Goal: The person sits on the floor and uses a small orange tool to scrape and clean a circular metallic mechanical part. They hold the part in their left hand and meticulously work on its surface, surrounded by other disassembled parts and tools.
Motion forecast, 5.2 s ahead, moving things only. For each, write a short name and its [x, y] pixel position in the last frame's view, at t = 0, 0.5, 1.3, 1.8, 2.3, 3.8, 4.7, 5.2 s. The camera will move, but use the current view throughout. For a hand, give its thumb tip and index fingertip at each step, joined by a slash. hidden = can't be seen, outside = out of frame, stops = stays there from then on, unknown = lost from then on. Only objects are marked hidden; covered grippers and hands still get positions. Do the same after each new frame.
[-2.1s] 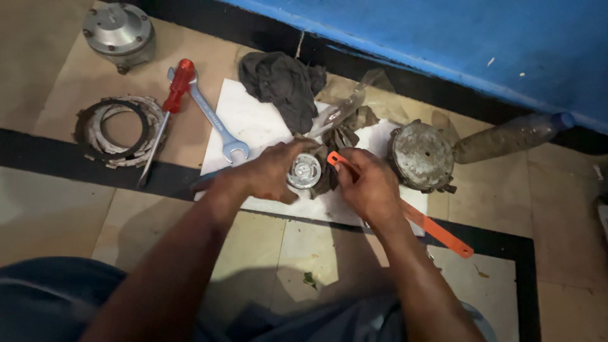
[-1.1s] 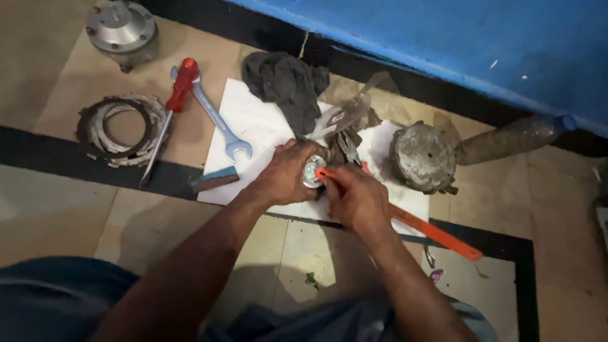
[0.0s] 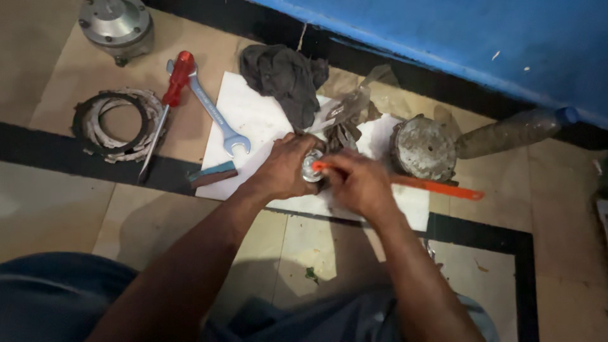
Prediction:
orange hacksaw blade: [398, 181] [398, 179] [405, 205] [409, 195] [410, 193] [411, 198] [406, 203] [402, 198]

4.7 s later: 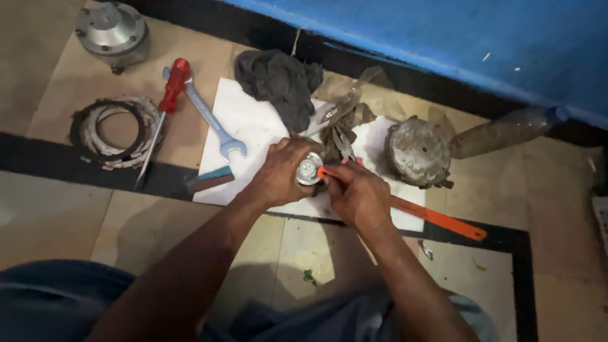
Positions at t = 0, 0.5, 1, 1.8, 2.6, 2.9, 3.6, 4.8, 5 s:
small round silver metal part: [310, 168] [308, 169] [311, 169] [310, 168] [308, 168] [311, 153] [317, 130] [316, 140] [318, 140]
orange hacksaw blade: [402, 204] [398, 199] [404, 200] [403, 206] [407, 209] [396, 210] [389, 190] [398, 207] [395, 205]
left hand: [314, 188]/[320, 147] [313, 190]/[315, 151] [316, 190]/[316, 151] [315, 189]/[314, 148] [317, 193]/[317, 148] [316, 176]/[325, 135] [322, 159]/[326, 106] [329, 164]/[326, 119] [330, 166]/[329, 121]
right hand: [329, 173]/[328, 162] [330, 171]/[329, 159] [330, 171]/[327, 159] [327, 170]/[324, 161] [351, 167]/[355, 154] [349, 169]/[347, 159] [349, 155]/[349, 141] [335, 169]/[337, 151] [334, 170]/[338, 151]

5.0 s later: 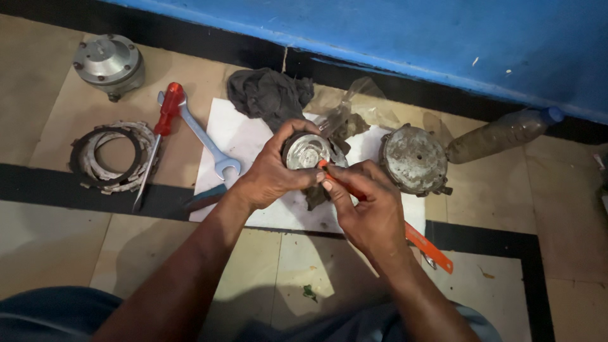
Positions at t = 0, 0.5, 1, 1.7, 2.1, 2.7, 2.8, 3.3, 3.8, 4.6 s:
small round silver metal part: [308, 154] [308, 154] [309, 157] [310, 157] [309, 154] [311, 156] [317, 165] [296, 179] [295, 179] [296, 190]
orange hacksaw blade: [387, 216] [395, 213] [387, 216] [388, 214] [385, 215] [384, 217] [385, 214] [391, 229] [376, 228] [371, 212]
left hand: [321, 179]/[318, 135] [320, 179]/[320, 135] [321, 185]/[322, 140] [322, 186]/[324, 143] [321, 183]/[322, 138] [323, 185]/[325, 141] [330, 189]/[332, 149] [284, 152]/[307, 160] [281, 152]/[304, 160] [295, 158]/[310, 183]
right hand: [324, 183]/[327, 164] [325, 184]/[327, 165] [326, 189]/[328, 174] [326, 188]/[328, 171] [328, 188]/[328, 171] [329, 187]/[332, 169] [331, 186]/[333, 167] [331, 181]/[336, 170] [312, 184]/[315, 170] [308, 184]/[308, 171]

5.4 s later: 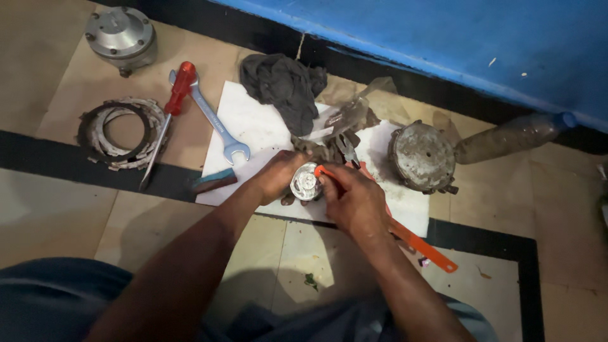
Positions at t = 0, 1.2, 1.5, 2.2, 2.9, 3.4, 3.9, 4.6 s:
small round silver metal part: [306, 181] [312, 170] stops
orange hacksaw blade: [386, 219] [370, 223] [399, 209] [394, 202] [397, 207] [393, 206] [393, 209] [391, 215]
left hand: [307, 150]/[315, 176] [315, 148]/[317, 148] [318, 197]/[324, 148] [320, 192]/[323, 151] [317, 190]/[322, 149] stops
right hand: [322, 179]/[324, 166] [322, 182]/[327, 172] [337, 167]/[337, 155] [327, 165]/[329, 155] [329, 166]/[329, 158] stops

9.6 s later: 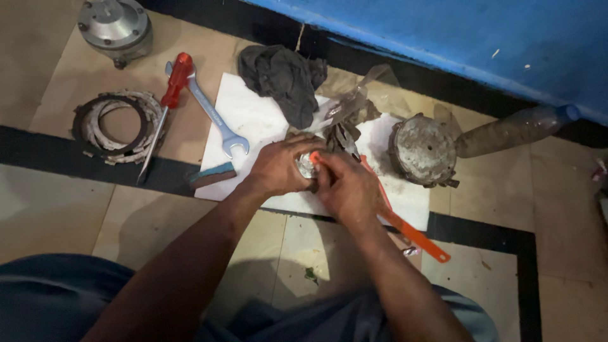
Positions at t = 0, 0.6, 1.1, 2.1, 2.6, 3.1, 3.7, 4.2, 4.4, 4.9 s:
orange hacksaw blade: [380, 209] [379, 211] [380, 211] [384, 207] [379, 215] [395, 213] [370, 225] [382, 224] [380, 225] [375, 224]
right hand: [319, 169]/[319, 156] [317, 167]/[319, 158] [320, 166]/[319, 156] [322, 164]/[323, 158] [316, 174]/[314, 163] [341, 168]/[340, 151] [309, 184]/[307, 163] [309, 193]/[306, 176] [309, 191]/[306, 176] [305, 186]/[302, 173]

